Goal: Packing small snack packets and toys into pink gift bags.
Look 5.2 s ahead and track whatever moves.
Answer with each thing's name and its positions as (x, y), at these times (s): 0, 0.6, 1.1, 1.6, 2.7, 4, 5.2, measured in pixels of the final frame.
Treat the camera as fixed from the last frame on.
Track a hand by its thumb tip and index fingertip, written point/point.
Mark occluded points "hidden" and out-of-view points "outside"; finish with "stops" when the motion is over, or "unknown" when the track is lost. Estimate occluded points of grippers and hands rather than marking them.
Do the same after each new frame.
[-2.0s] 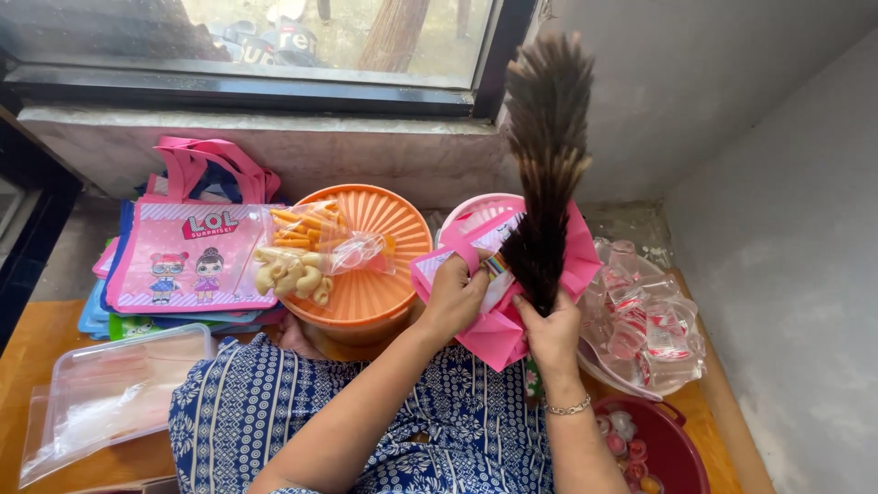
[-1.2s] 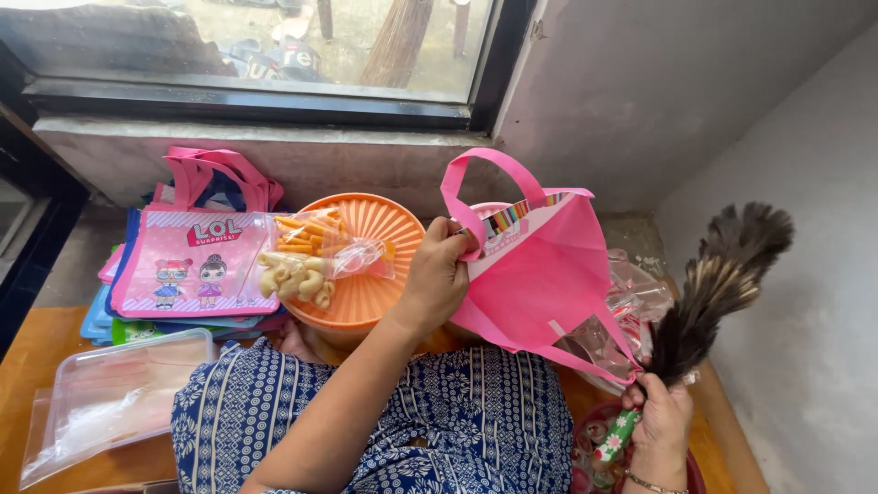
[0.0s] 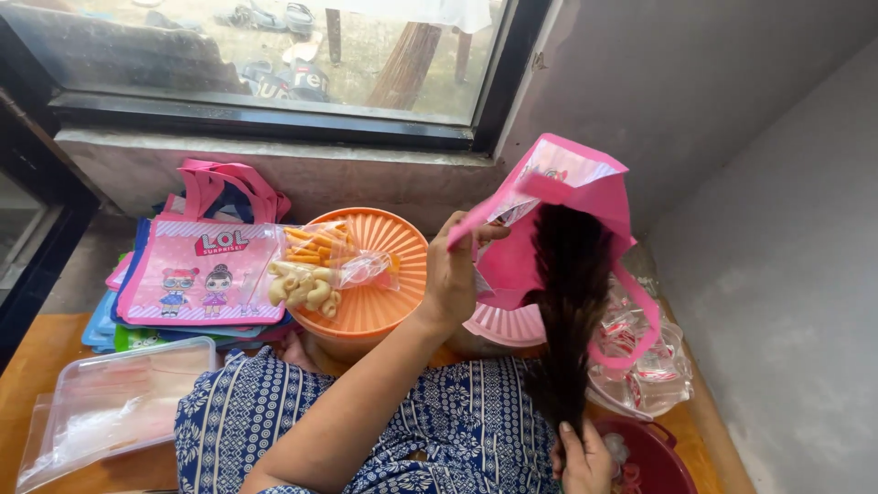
dark feather duster with green handle: (567, 322) (586, 414) (536, 411) (603, 394) (539, 339) hidden (545, 355)
pink LOL gift bag: (556, 220) (587, 285) (604, 264) (592, 269) (522, 228) (513, 347) (424, 371)
left hand: (463, 241)/(507, 239) (574, 379)/(574, 380) (567, 354)/(579, 335) (556, 357)/(543, 358) (480, 253)/(487, 247) (474, 268)/(478, 252) (340, 320)/(352, 304)
right hand: (564, 429)/(557, 419) (556, 419)/(564, 397) (550, 443)/(559, 415) (586, 422)/(590, 402) (582, 449)/(584, 427) (651, 386)/(628, 342) (511, 414)/(506, 389)

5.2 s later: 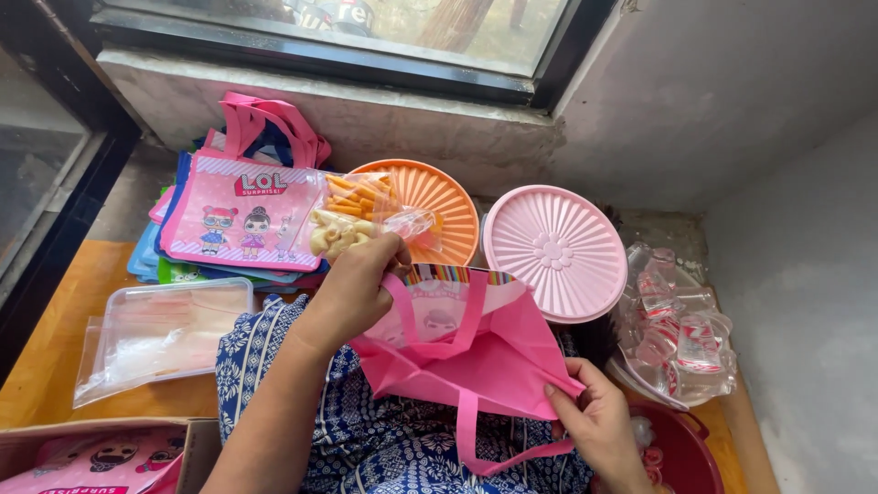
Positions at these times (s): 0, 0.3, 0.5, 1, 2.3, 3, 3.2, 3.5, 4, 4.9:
pink LOL gift bag: (466, 343) (456, 345) (463, 338) (463, 337) (494, 329) (487, 344) (468, 338) (502, 346) (499, 339) (595, 304)
left hand: (385, 283)/(399, 267) (390, 265)/(411, 250) (418, 272)/(438, 261) (402, 203)/(432, 252) (429, 304)/(436, 285) (431, 334)/(440, 291) (403, 283)/(413, 262) (439, 308)/(457, 281) (434, 309)/(451, 273) (472, 269)/(489, 242)
right hand: (550, 395)/(546, 369) (538, 415)/(534, 376) (533, 382)/(545, 342) (570, 374)/(566, 384) (587, 336)/(579, 330) (485, 425)/(487, 417) (488, 452)/(499, 446) (524, 386)/(506, 370) (519, 352)/(540, 296) (572, 389)/(591, 287)

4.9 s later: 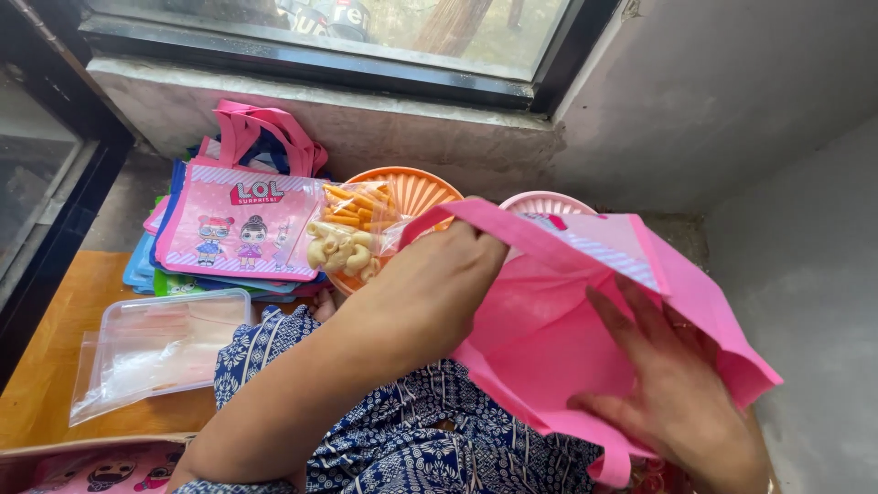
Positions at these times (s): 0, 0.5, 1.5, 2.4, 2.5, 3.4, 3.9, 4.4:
pink LOL gift bag: (597, 316) (575, 252) (583, 256) (589, 258) (586, 254) (573, 259) (569, 264) (567, 268)
clear packet of pink and orange toys: (392, 236) (392, 236) (392, 236) (445, 329) (486, 376) (570, 238) (573, 267) (561, 279)
left hand: (470, 282)/(487, 254) (521, 241)/(533, 192) (503, 230)/(534, 196) (511, 276)/(532, 185) (514, 285)/(532, 184) (511, 286)/(537, 187) (507, 281)/(532, 186) (507, 280)/(529, 186)
right hand: (574, 400)/(591, 296) (558, 313)/(553, 266) (424, 349)/(417, 329) (443, 330)/(441, 339) (492, 386)/(472, 388) (585, 242)/(563, 229) (597, 268)/(558, 273) (549, 286)/(574, 262)

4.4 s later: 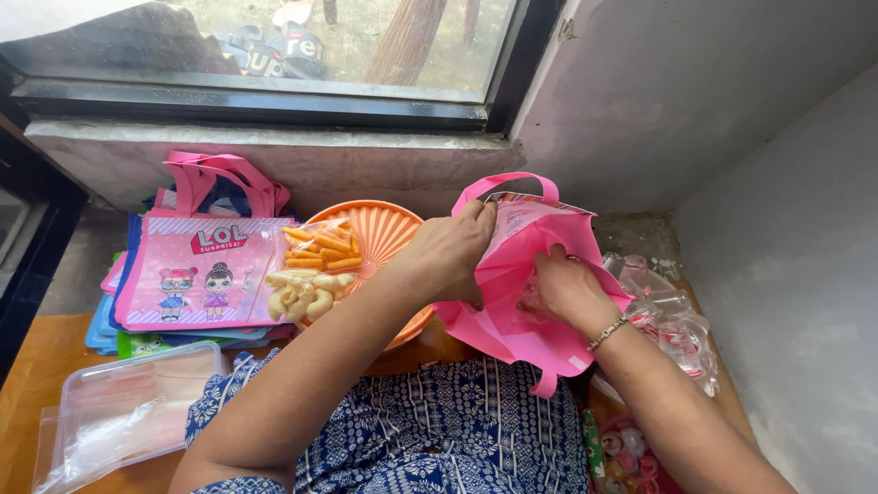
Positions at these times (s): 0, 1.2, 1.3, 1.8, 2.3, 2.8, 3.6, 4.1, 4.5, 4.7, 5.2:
packet of pale curly snacks: (305, 295) (305, 295) (305, 295) (294, 293) (399, 391) (576, 281) (500, 251) (515, 245) stops
left hand: (474, 305)/(487, 210) (451, 267)/(482, 224) (449, 269)/(480, 224) (445, 268)/(475, 228) (451, 274)/(471, 234) (469, 311)/(486, 234) (470, 303)/(480, 233) (467, 296)/(481, 233) (456, 278)/(481, 231) (459, 275)/(474, 232) (456, 278)/(468, 234)
right hand: (523, 302)/(545, 275) (351, 349)/(345, 330) (340, 343)/(336, 321) (299, 324)/(300, 278) (408, 411)/(400, 384) (537, 321)/(575, 268) (480, 281)/(510, 246) (495, 270)/(540, 242) (396, 386)/(400, 364) (322, 309)/(345, 266) (331, 267)/(337, 241)

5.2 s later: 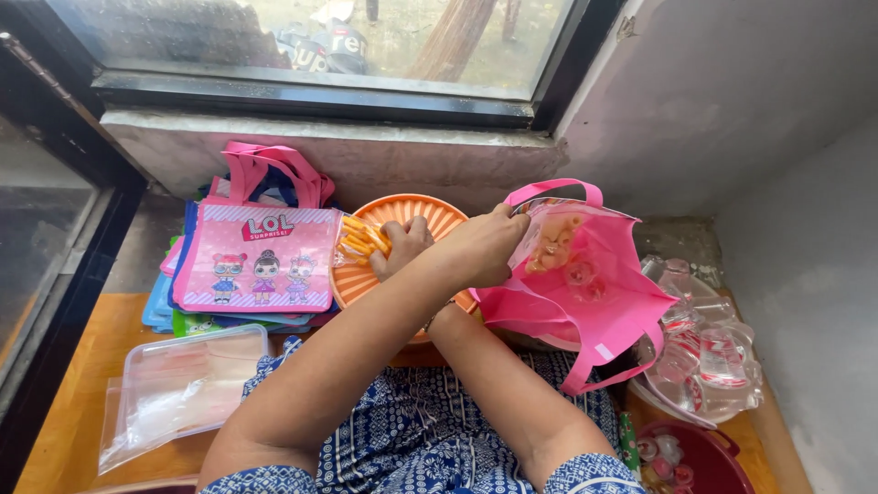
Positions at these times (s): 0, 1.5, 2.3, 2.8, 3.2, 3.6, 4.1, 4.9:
pink LOL gift bag: (576, 279) (564, 286) (586, 288) (585, 291) (586, 293) (594, 297) (585, 293) (599, 294)
packet of orange stick snacks: (365, 240) (623, 262) (538, 255) (554, 271) (573, 275) stops
clear packet with red-and-white label: (679, 357) (679, 357) (679, 357) (679, 357) (679, 357) (684, 359) (681, 355) (772, 360)
left hand: (501, 273)/(514, 229) (500, 300)/(518, 237) (523, 313)/(538, 229) (506, 286)/(532, 221) (503, 279)/(541, 219) (508, 282)/(537, 225) (504, 285)/(532, 227) (510, 293)/(534, 237)
right hand: (376, 259)/(382, 233) (593, 282)/(636, 234) (524, 280)/(547, 222) (535, 302)/(560, 246) (703, 349)/(718, 343) (662, 355)/(683, 353) (664, 363)/(682, 353) (784, 366)/(799, 346)

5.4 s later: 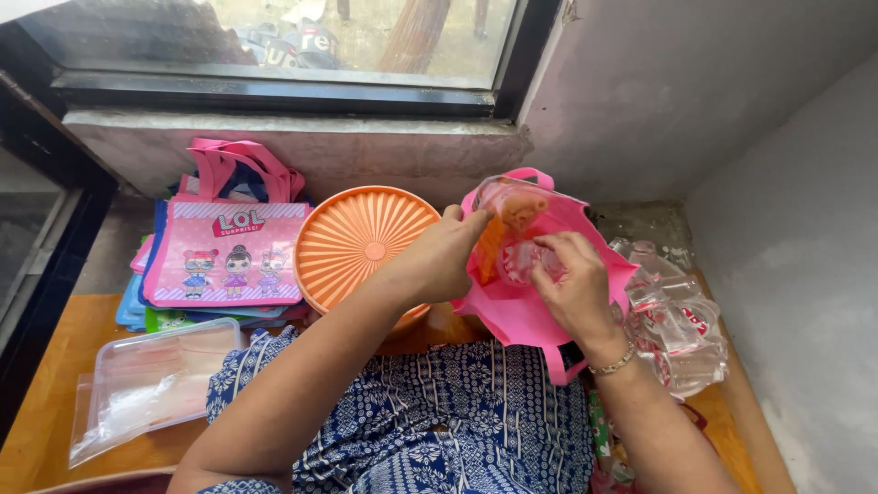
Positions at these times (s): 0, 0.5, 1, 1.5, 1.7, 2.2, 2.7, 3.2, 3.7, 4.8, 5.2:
pink LOL gift bag: (542, 268) (542, 267) (538, 264) (523, 263) (526, 264) (535, 273) (534, 264) stops
clear packet with red-and-white label: (528, 262) (513, 273) (505, 266) (514, 258) (514, 258) (514, 258) (514, 258) hidden hidden hidden hidden
left hand: (455, 278)/(487, 216) (467, 284)/(499, 225) (481, 264)/(483, 187) (492, 199)/(481, 190) (499, 198)/(495, 200) (508, 210)/(504, 210) (511, 205)/(509, 208) (532, 219)/(526, 225) (553, 233)/(540, 241) (535, 245)/(523, 247) (525, 242)/(520, 237)
right hand: (534, 264)/(533, 241) (516, 261)/(518, 242) (498, 279)/(510, 229) (579, 323)/(570, 306) (561, 319)/(562, 308) (556, 331)/(553, 324) (573, 280)/(574, 274) (559, 255)/(555, 251) (555, 244)/(560, 242) (546, 237)/(552, 215) (543, 239)/(544, 231)

